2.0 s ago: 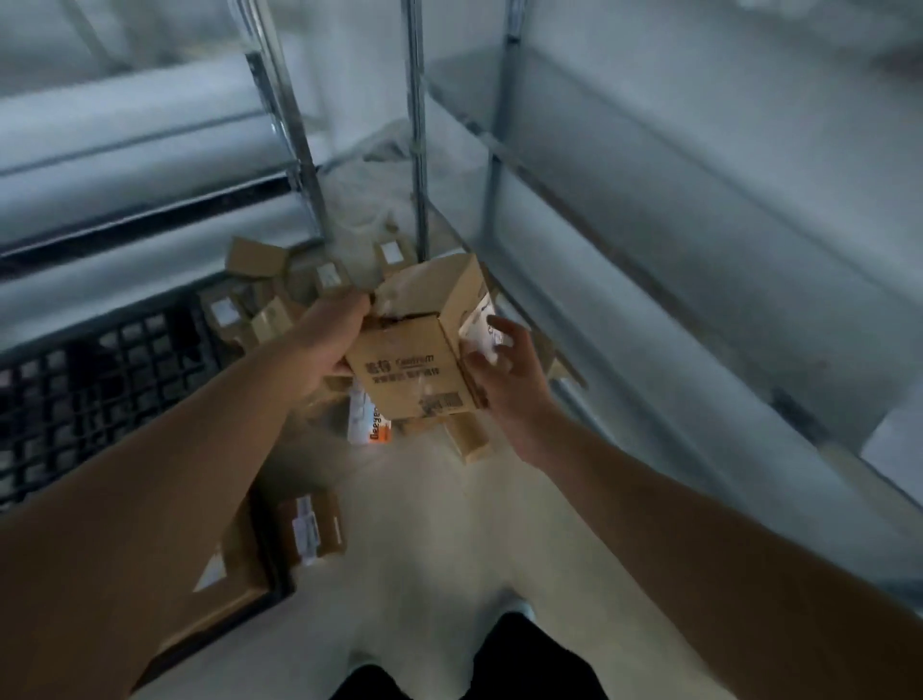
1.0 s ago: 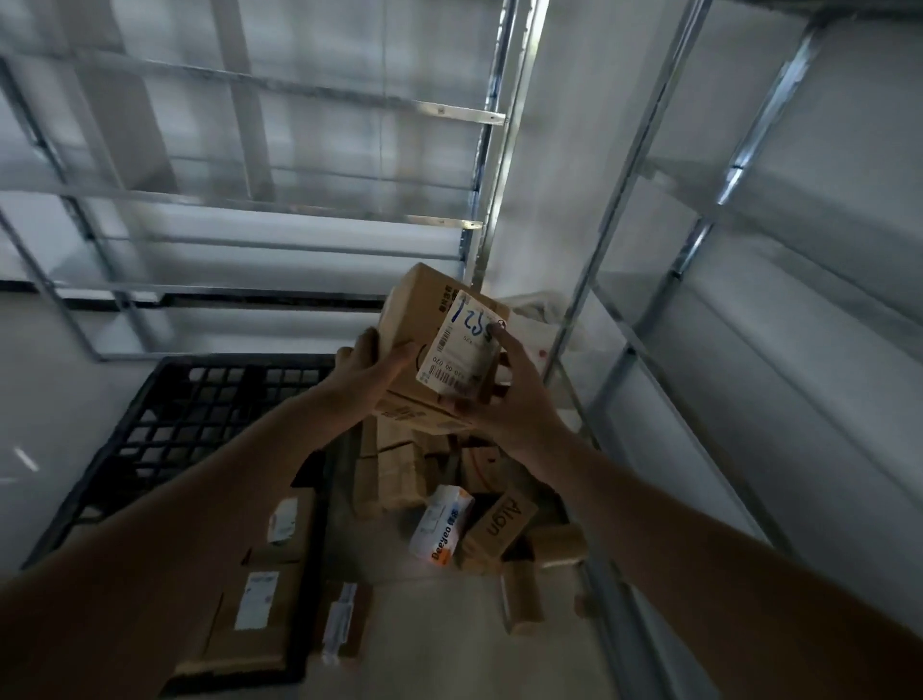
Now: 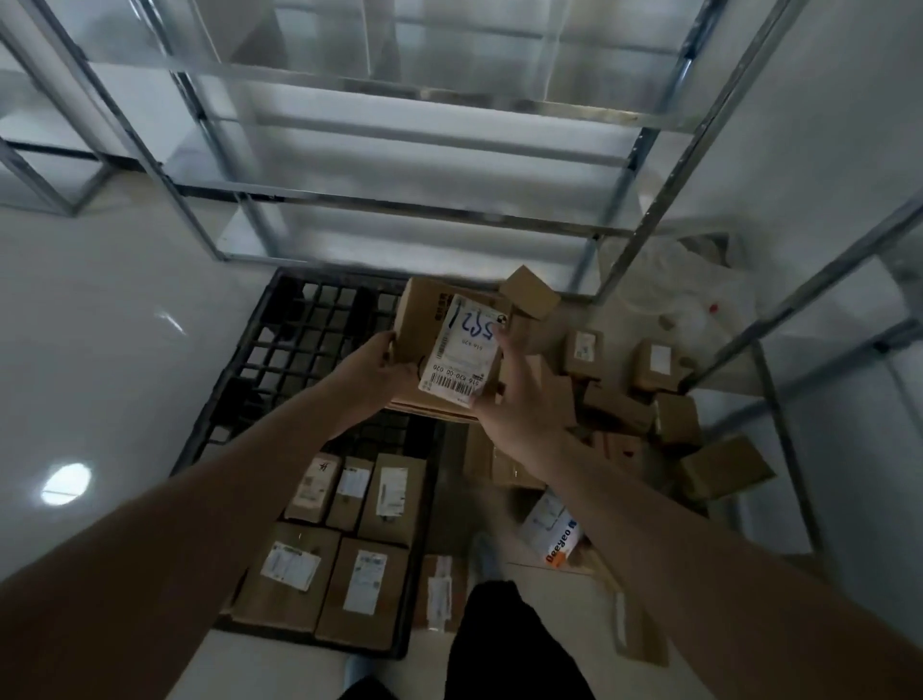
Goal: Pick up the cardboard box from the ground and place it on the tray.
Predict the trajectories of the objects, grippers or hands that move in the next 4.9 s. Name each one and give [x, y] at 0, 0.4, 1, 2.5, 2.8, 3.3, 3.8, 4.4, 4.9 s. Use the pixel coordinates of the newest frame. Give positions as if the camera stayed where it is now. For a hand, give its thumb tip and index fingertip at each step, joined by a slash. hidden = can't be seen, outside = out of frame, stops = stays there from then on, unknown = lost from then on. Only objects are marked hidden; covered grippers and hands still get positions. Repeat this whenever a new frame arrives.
small brown box with blue handwriting on its label: [450, 349] [443, 361] [419, 416] [412, 432] stops
white box with orange and blue print: [551, 528] [551, 528] [551, 528] [551, 528] [551, 528] [551, 528] [551, 528] [551, 528] [567, 514]
left hand: [415, 369]/[408, 339] [420, 369]/[410, 346] [399, 425]/[401, 410] [429, 418]/[417, 396] [444, 428]/[438, 404] [573, 523]/[573, 482] [698, 586]/[684, 556] [611, 533]/[604, 504] [548, 520]/[538, 506]
right hand: [472, 400]/[496, 329] [457, 382]/[466, 340] [429, 433]/[434, 405] [456, 431]/[460, 412] [485, 441]/[484, 421] [661, 559]/[656, 539] [780, 639]/[768, 614] [655, 541]/[651, 528] [585, 507]/[592, 487]

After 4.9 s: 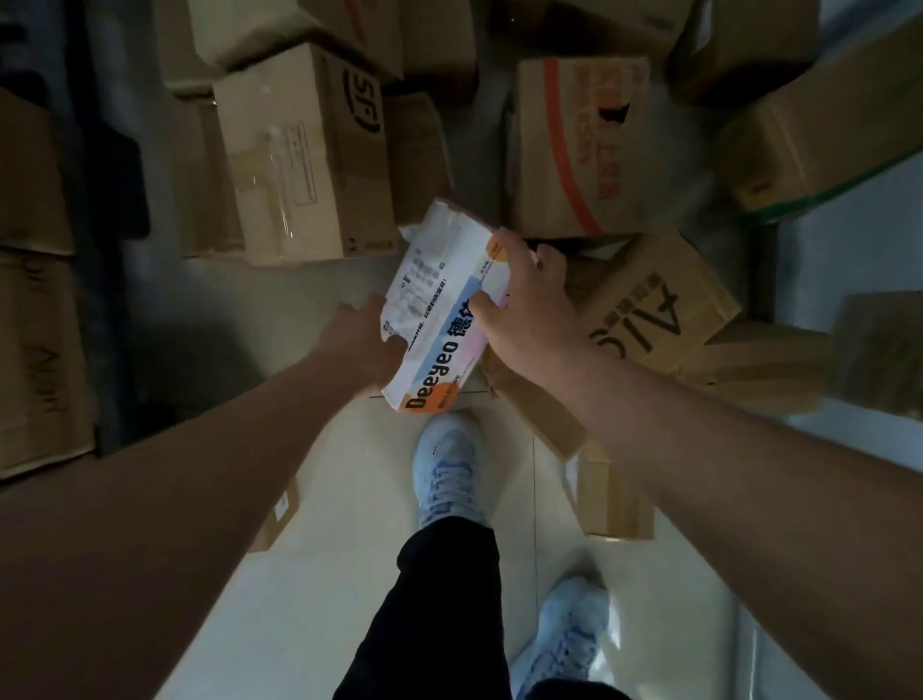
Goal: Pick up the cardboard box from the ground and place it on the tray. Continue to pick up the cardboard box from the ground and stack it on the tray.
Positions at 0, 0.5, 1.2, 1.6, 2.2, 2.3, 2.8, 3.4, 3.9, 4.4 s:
white box with orange and blue print: [444, 306] [449, 308] [364, 358] hidden hidden hidden hidden outside outside outside
left hand: [396, 328]/[380, 296] [405, 287]/[391, 288] [216, 356]/[181, 375] unknown
right hand: [475, 291]/[500, 231] [473, 270]/[540, 233] [438, 473]/[495, 261] unknown

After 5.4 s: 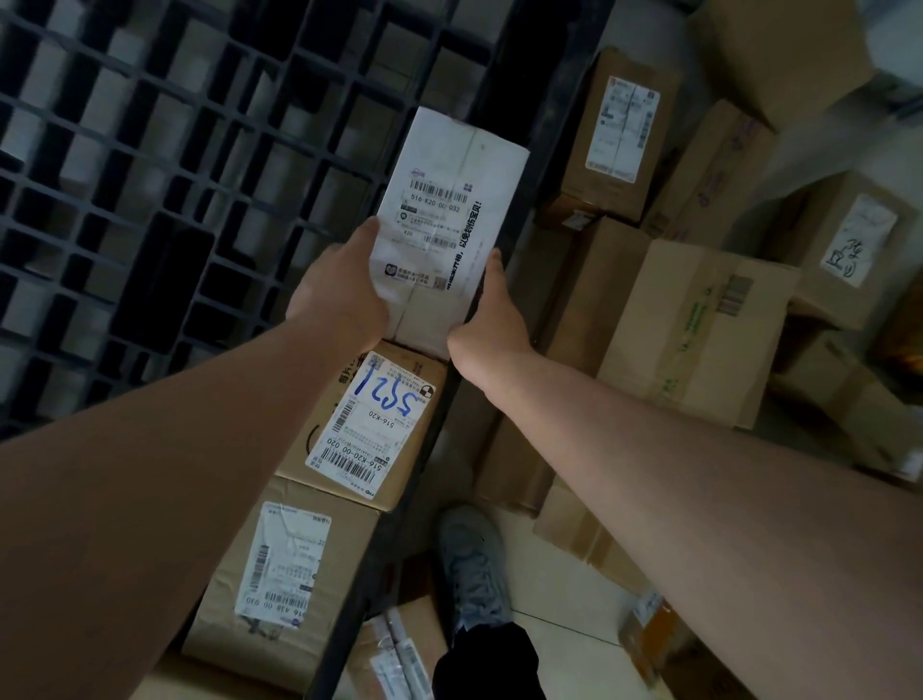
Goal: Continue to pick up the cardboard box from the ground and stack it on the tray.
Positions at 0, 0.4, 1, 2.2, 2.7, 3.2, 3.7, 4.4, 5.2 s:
flat brown box with white tape stripe: [395, 649] [395, 649] [395, 649] [395, 649] [395, 649] [395, 649] [395, 649] [400, 641] outside
left hand: [373, 299]/[366, 209] [385, 319]/[384, 205] unknown
right hand: [459, 341]/[498, 247] [458, 363]/[472, 303] unknown

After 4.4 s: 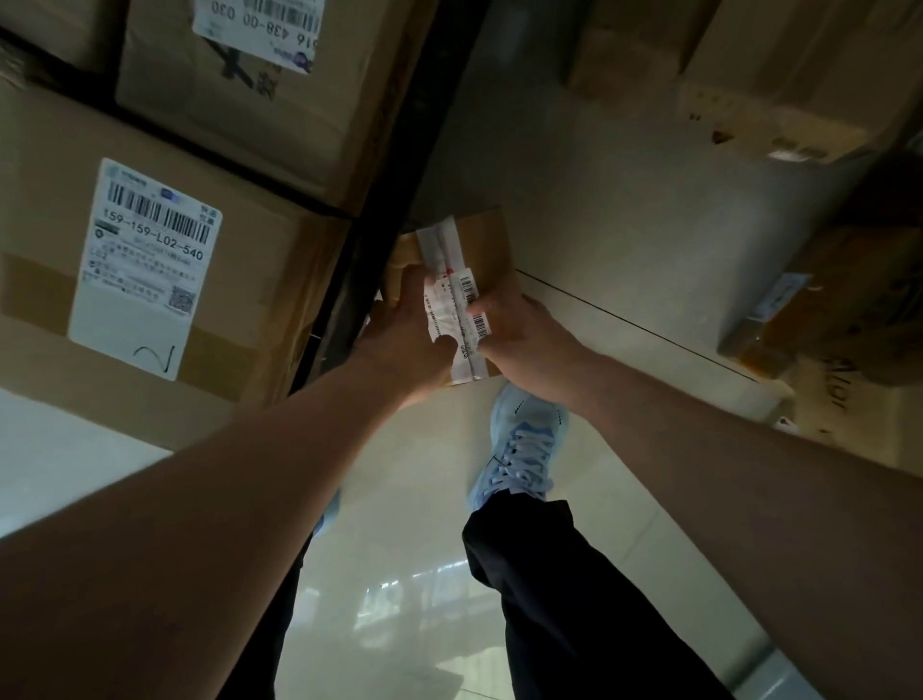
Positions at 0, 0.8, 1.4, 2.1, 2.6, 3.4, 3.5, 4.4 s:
flat brown box with white tape stripe: [453, 299] [631, 204] hidden hidden hidden hidden hidden outside
left hand: [442, 337]/[431, 270] [495, 311]/outside unknown
right hand: [485, 339]/[468, 307] [615, 373]/outside unknown

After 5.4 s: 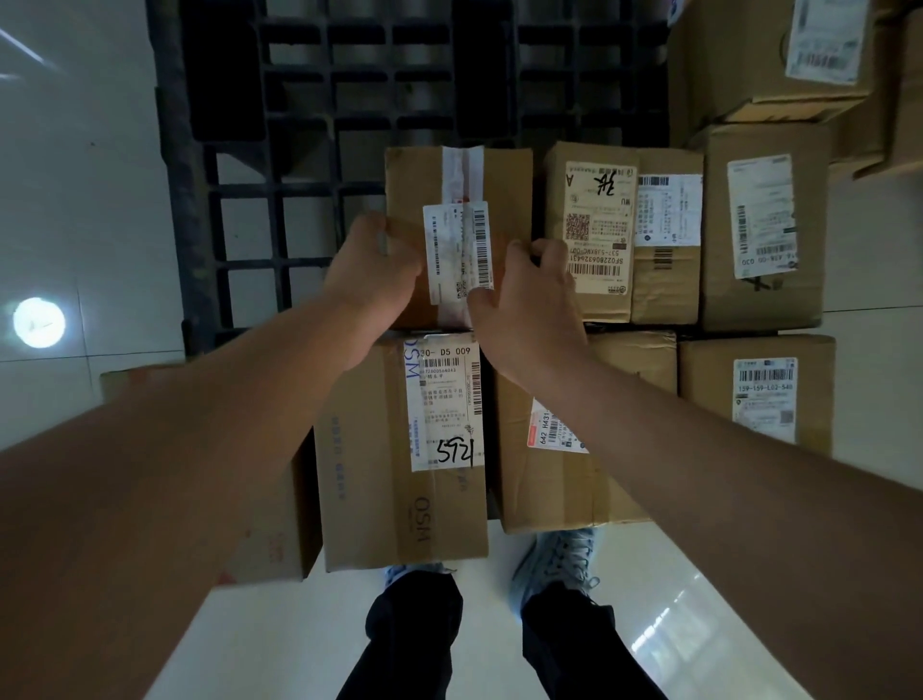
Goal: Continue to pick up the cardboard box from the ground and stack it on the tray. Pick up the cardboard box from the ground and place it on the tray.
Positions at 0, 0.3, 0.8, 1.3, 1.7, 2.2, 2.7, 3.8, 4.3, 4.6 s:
left hand: [411, 249]/[405, 226] [416, 233]/[401, 206] outside unknown
right hand: [477, 285]/[506, 255] [479, 271]/[497, 256] [655, 87]/[663, 1] unknown

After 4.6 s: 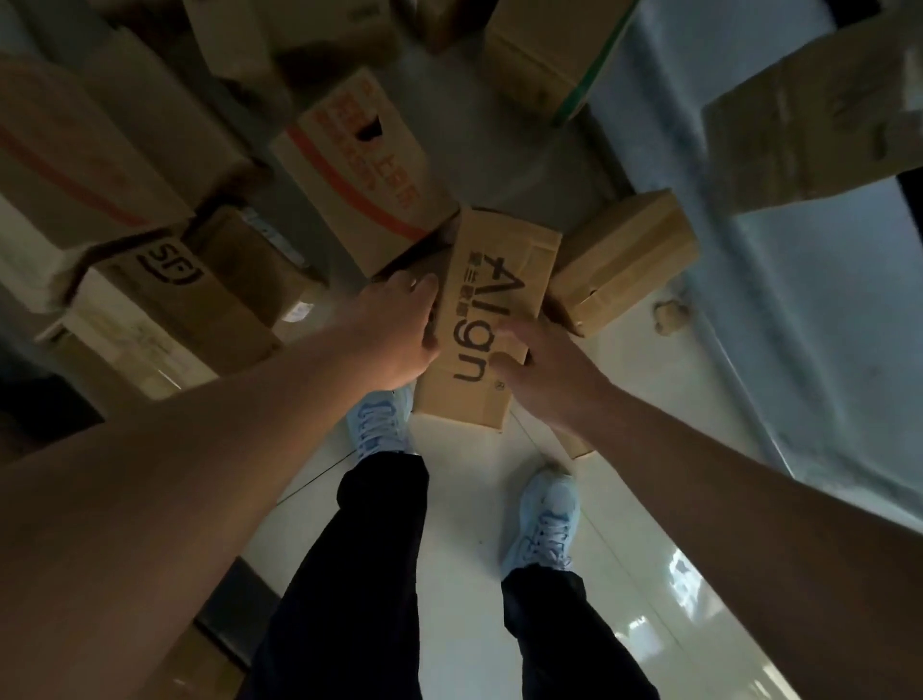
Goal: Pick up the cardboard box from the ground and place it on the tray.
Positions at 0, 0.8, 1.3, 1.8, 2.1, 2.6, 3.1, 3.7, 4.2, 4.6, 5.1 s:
long brown Algn box: [486, 318] [450, 319] hidden hidden hidden hidden hidden outside outside outside outside
left hand: [441, 337]/[430, 281] [430, 324]/[412, 321] unknown
right hand: [488, 353]/[488, 326] [517, 361]/[499, 343] unknown

